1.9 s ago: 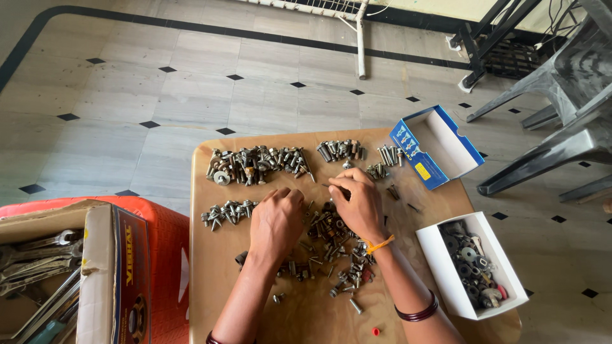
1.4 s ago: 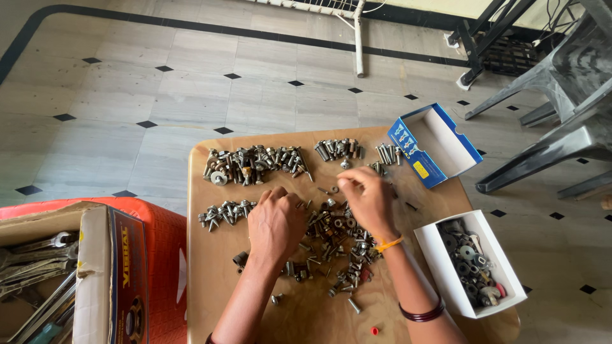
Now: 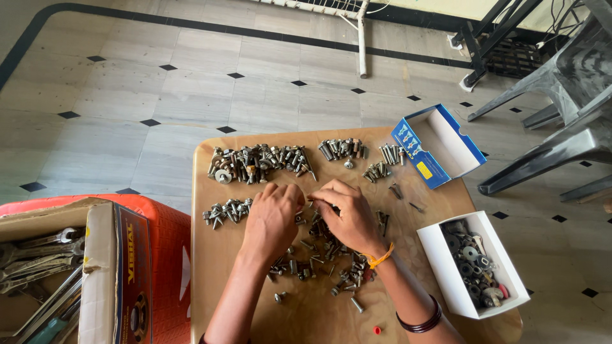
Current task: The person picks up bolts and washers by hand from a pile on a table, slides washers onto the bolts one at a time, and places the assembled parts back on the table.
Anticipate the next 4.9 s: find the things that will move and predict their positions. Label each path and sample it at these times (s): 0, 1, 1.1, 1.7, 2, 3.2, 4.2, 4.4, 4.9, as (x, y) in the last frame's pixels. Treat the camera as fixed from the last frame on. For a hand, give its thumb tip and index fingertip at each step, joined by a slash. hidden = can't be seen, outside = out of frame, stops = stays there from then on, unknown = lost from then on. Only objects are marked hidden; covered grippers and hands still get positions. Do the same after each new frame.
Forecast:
thin dark screw: (311, 200) (311, 197) (310, 195) (304, 193) (302, 192) (294, 187) (314, 193) (343, 191) (401, 186)
left hand: (286, 210)/(295, 202) (309, 200)/(307, 190) (307, 197)/(303, 187) (301, 192)/(303, 187) (297, 189)/(301, 183) (290, 184)/(293, 177) (311, 193)/(310, 185) (316, 194)/(316, 182) (307, 191)/(311, 180)
right hand: (316, 201)/(313, 193) (315, 200)/(317, 198) (317, 202)/(315, 195) (310, 209)/(310, 204) (306, 220)/(304, 215) (307, 210)/(308, 208) (318, 197)/(317, 190) (348, 185)/(346, 179) (407, 187)/(405, 185)

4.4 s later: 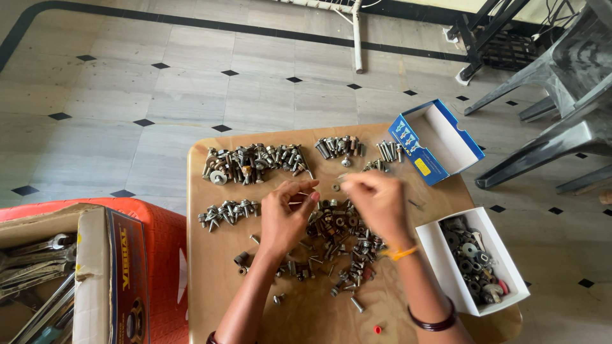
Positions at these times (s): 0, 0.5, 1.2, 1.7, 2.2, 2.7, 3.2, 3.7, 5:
thin dark screw: (343, 191) (402, 186) (403, 188) (403, 188) (403, 188) (403, 188) hidden hidden hidden
dark pointed screw: (415, 204) (415, 204) (415, 204) (415, 204) (415, 204) (412, 209) (403, 184) (403, 189) (401, 190)
left hand: (316, 195)/(316, 182) (307, 191)/(311, 181) (308, 190)/(312, 179) (307, 190)/(311, 179) (306, 189)/(312, 179) (306, 189)/(310, 179) (306, 191)/(311, 179) (305, 188)/(308, 178) (304, 216)/(303, 210)
right hand: (348, 185)/(347, 179) (407, 187)/(405, 185) (415, 197)/(409, 191) (418, 181)/(415, 179) (413, 191)/(410, 188) (416, 208)/(416, 197) (406, 181)/(405, 177) (413, 188)/(410, 186) (327, 214)/(322, 209)

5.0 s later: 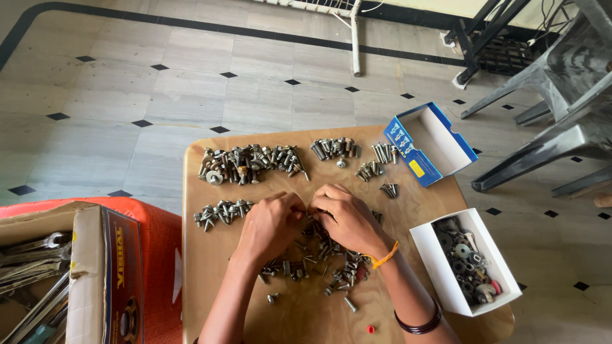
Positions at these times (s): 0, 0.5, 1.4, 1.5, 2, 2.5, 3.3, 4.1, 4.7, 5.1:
short silver bolt: hidden hidden (308, 200) (313, 198) (377, 167) (377, 165) hidden hidden (379, 166) (379, 166)
short steel bolt: hidden (298, 199) (303, 198) (302, 196) (309, 200) (314, 204) hidden hidden hidden hidden
left hand: (300, 216)/(299, 210) (296, 202)/(295, 193) (300, 201)/(300, 197) (298, 200)/(301, 197) (306, 205)/(310, 189) (316, 209)/(316, 201) (316, 209)/(314, 194) (302, 204)/(304, 195) (308, 212)/(307, 199) (311, 208)/(312, 206)
right hand: (323, 214)/(318, 209) (314, 218)/(313, 214) (311, 207)/(310, 197) (316, 200)/(311, 191) (379, 167)/(378, 159) (381, 165)/(378, 154) (346, 188)/(345, 184) (379, 169)/(373, 161) (318, 219)/(318, 213) (324, 212)/(321, 208)

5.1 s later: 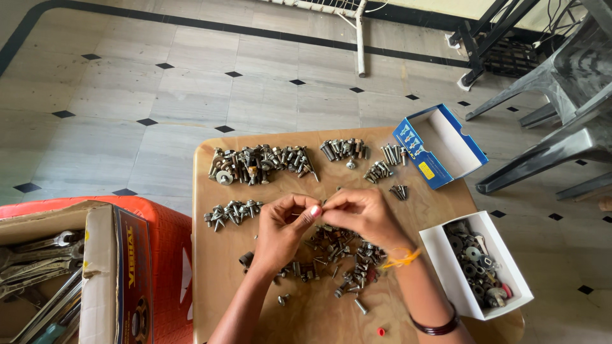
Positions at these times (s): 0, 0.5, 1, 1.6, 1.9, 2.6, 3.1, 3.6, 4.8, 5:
left hand: (318, 209)/(318, 207) (309, 204)/(312, 198) (317, 210)/(317, 202) (324, 218)/(318, 200) (321, 213)/(326, 202) (315, 206)/(317, 197) (312, 205)/(314, 194) (312, 204)/(314, 193) (313, 207)/(314, 196) (315, 208)/(318, 197)
right hand: (331, 212)/(328, 208) (356, 208)/(350, 202) (347, 204)/(347, 202) (330, 213)/(332, 204) (363, 205)/(363, 201) (338, 261)/(332, 252) (327, 273)/(329, 263) (321, 267)/(327, 262) (327, 247)/(333, 246) (334, 219)/(330, 214)

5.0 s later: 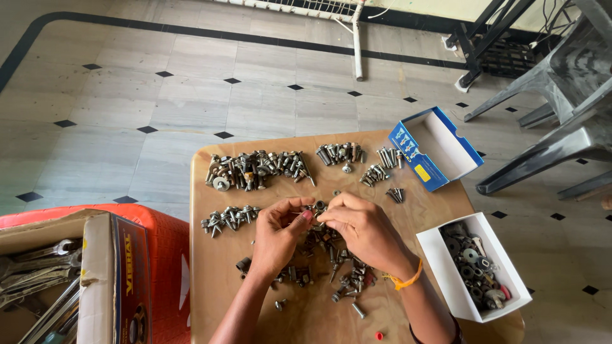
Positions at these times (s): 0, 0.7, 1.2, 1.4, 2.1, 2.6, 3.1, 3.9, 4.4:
small black screw: (318, 219) (318, 210) (307, 206) (302, 203) (305, 202) (307, 202) (308, 205) (316, 207) (399, 183)
right hand: (329, 223)/(324, 218) (322, 214)/(325, 213) (317, 208)/(314, 204) (312, 211)/(309, 203) (315, 210)/(312, 204) (317, 207)/(313, 202) (317, 208)/(313, 203) (320, 214)/(318, 206) (403, 185)/(404, 179)

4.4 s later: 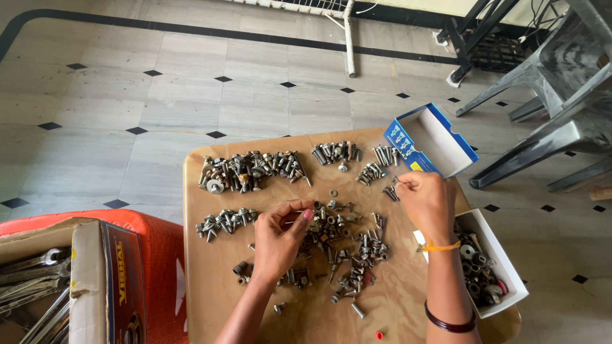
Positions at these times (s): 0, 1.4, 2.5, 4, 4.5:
right hand: (399, 182)/(400, 176) (407, 196)/(407, 189) (402, 215)/(408, 206) (402, 184)/(403, 182) (407, 189)/(402, 186)

